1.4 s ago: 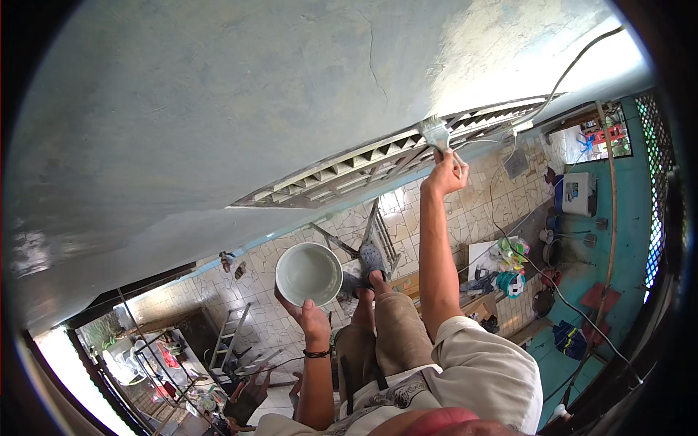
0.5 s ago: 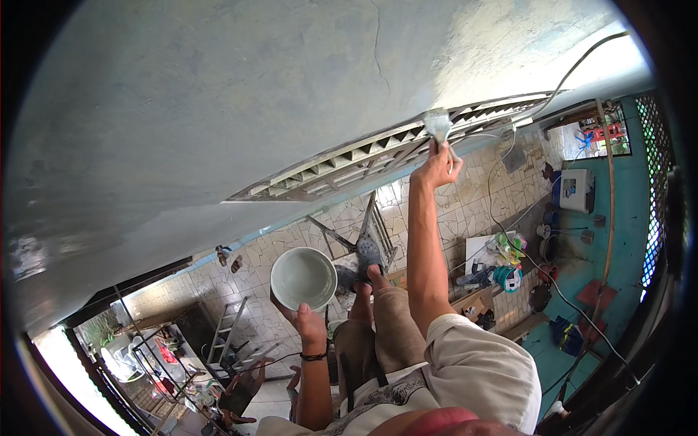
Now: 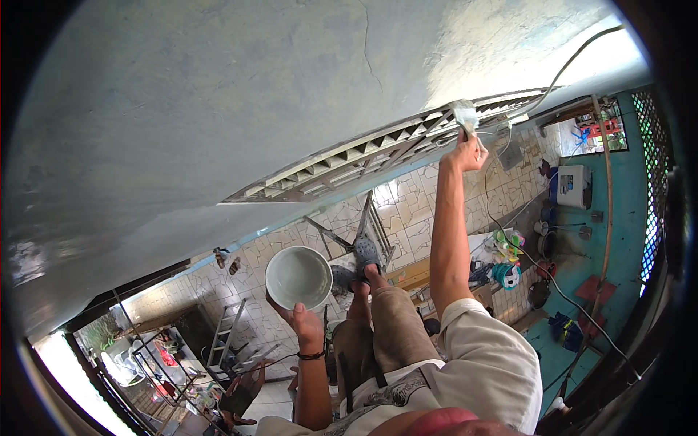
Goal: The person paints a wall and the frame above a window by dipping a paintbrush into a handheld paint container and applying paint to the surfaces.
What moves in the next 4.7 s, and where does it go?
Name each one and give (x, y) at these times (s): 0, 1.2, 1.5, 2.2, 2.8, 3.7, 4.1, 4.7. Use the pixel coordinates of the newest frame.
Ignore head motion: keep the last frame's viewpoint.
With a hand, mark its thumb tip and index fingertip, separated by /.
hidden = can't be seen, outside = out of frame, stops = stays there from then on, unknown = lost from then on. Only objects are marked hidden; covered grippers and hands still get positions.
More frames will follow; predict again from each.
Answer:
white plastic paint container: (299, 278) (298, 283) (296, 288) (289, 292) (283, 296) (274, 299) (279, 298) (285, 292)
paintbrush: (467, 120) (452, 128) (457, 121) (512, 68) (435, 134) (438, 129) (482, 87) (463, 89)
right hand: (475, 133)/(475, 141) (465, 142)/(470, 148) (463, 132)/(467, 140) (530, 124)/(522, 127) (448, 145)/(452, 152) (453, 143)/(456, 147) (509, 109)/(508, 115) (487, 118)/(487, 128)

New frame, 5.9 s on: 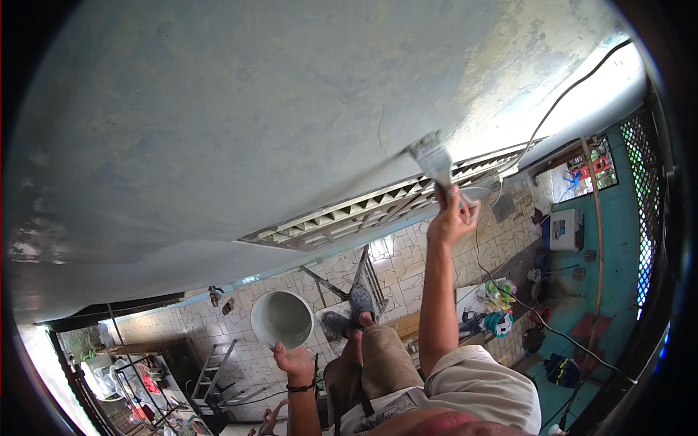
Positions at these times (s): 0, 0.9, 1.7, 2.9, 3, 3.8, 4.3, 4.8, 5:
paintbrush: (438, 168) (465, 123) (569, 62) (455, 166) (474, 149) (436, 188) (499, 118) (441, 174) (437, 183)
right hand: (457, 188)/(460, 197) (487, 163)/(485, 175) (590, 124)/(569, 90) (472, 180)/(476, 186) (495, 177)/(492, 178) (448, 193)/(452, 200) (513, 161)/(504, 149) (450, 196)/(445, 191) (449, 201)/(447, 200)

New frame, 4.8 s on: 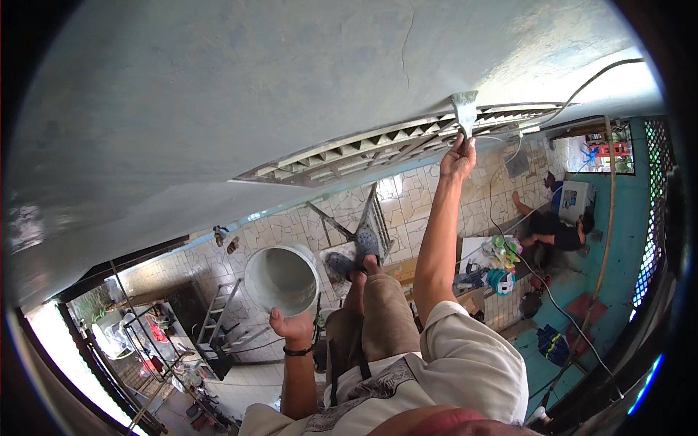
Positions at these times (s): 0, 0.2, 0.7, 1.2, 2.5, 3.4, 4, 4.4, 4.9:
white plastic paint container: (281, 280) (287, 277) (288, 278) (293, 275) (282, 266) (294, 267) (294, 266) (292, 276) (297, 289)
paintbrush: (466, 117) (459, 125) (524, 93) (480, 121) hidden hidden hidden hidden (391, 148)
left hand: (273, 310)/(269, 277) (277, 309)/(276, 275) (277, 310)/(275, 277) (284, 309)/(281, 276) (275, 297)/(272, 272) (287, 296)/(282, 269) (285, 296)/(283, 270) (285, 308)/(280, 281) (292, 318)/(281, 294)
right hand: (474, 142)/(468, 135) (471, 147)/(469, 146) (546, 132)/(537, 122) (501, 145)/(498, 144) unknown

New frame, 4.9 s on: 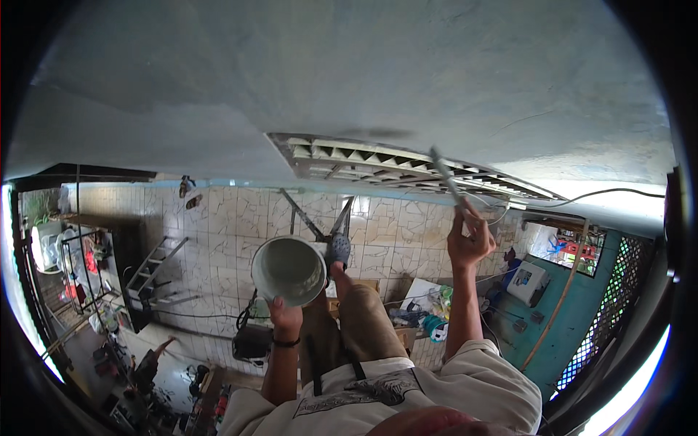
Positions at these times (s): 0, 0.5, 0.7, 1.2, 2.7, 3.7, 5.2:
white plastic paint container: (289, 271) (324, 266) (327, 261) (313, 259) (285, 267) (312, 254) (321, 241)
paintbrush: (448, 178) (399, 223) (400, 209) (387, 95) (530, 94) (368, 197) (354, 240)
left hand: (277, 300)/(268, 271) (305, 288)/(308, 272) (307, 281)/(312, 270) (295, 280)/(300, 261) (269, 294)/(270, 270) (299, 277)/(296, 255) (312, 265)/(298, 235)
right hand: (460, 210)/(463, 215) (432, 236)/(430, 235) (438, 224)/(436, 222) (416, 130)/(424, 121) (484, 174)/(494, 186) (403, 212)/(401, 212) (384, 256)/(386, 253)

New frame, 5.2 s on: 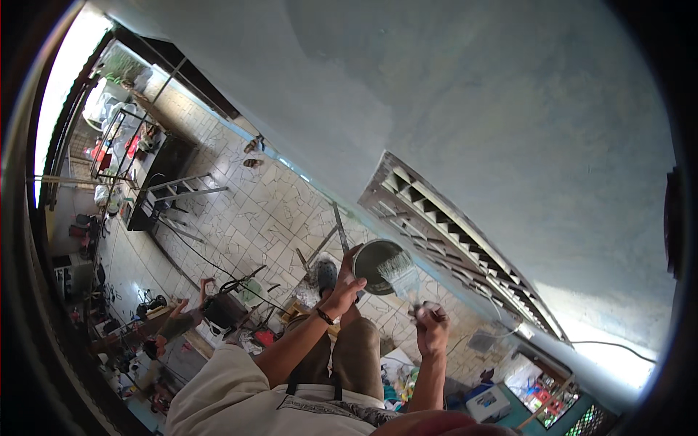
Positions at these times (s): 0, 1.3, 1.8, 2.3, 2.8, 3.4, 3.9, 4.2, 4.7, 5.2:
white plastic paint container: (380, 267) (353, 310) (359, 306) (354, 296) (342, 291) (342, 286) (334, 283) (324, 274) (321, 257) (311, 254)
paintbrush: (406, 282) (409, 291) (413, 287) (403, 272) (384, 267) (379, 260) (368, 259) (355, 247) (342, 233) (324, 227)
left hand: (362, 282)/(361, 251) (326, 319)/(342, 282) (318, 295)/(343, 278) (303, 286)/(302, 289) (313, 288)/(309, 288) (318, 301)/(316, 298) (312, 304)/(311, 304) (312, 308)/(309, 309) (313, 317)/(307, 317) (320, 317)/(312, 314)
right hand: (422, 309)/(424, 307) (380, 330)/(387, 301) (379, 320)/(389, 295) (370, 307)/(382, 285) (357, 298)/(365, 280) (358, 290)/(363, 276) (347, 290)/(353, 274) (338, 278)/(342, 263) (328, 257)/(335, 245) (318, 251)/(322, 240)

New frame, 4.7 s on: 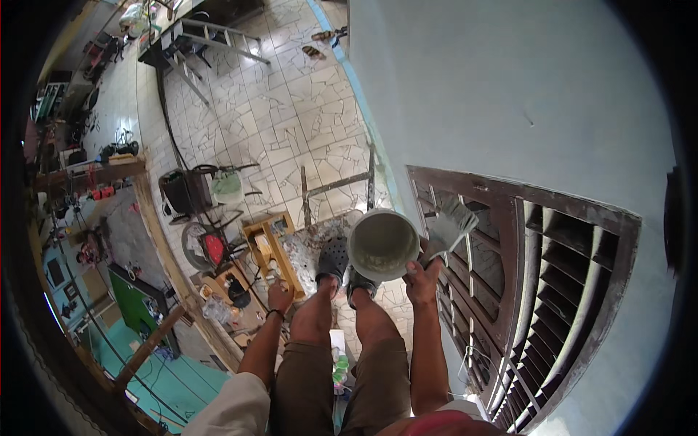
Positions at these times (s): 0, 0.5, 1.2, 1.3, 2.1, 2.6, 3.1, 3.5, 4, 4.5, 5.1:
white plastic paint container: (384, 245) (358, 218) (335, 175) (333, 172) (312, 125) (353, 154) (347, 150) (346, 149) (363, 157) (356, 157) (359, 142)
paintbrush: (446, 232) (407, 193) (375, 158) (372, 156) (395, 105) (431, 132) (454, 116) (443, 116) (424, 126) (411, 136) (422, 127)
left hand: (292, 286)/(283, 279) (299, 288)/(291, 277) (294, 252)/(290, 244) (292, 249)/(289, 241) (239, 174)/(236, 125) (302, 160)/(337, 123) (305, 164)/(329, 119) (296, 164)/(326, 119) (315, 162)/(344, 128) (310, 169)/(335, 129) (304, 154)/(326, 125)
right hand: (406, 260)/(413, 237) (378, 226)/(384, 206) (357, 178)/(359, 175) (357, 175)/(358, 174) (373, 126)/(359, 129) (407, 152)/(389, 153) (431, 149)/(427, 132) (437, 160)/(426, 138) (415, 157)/(406, 149) (411, 158)/(389, 154) (419, 156)/(390, 149)

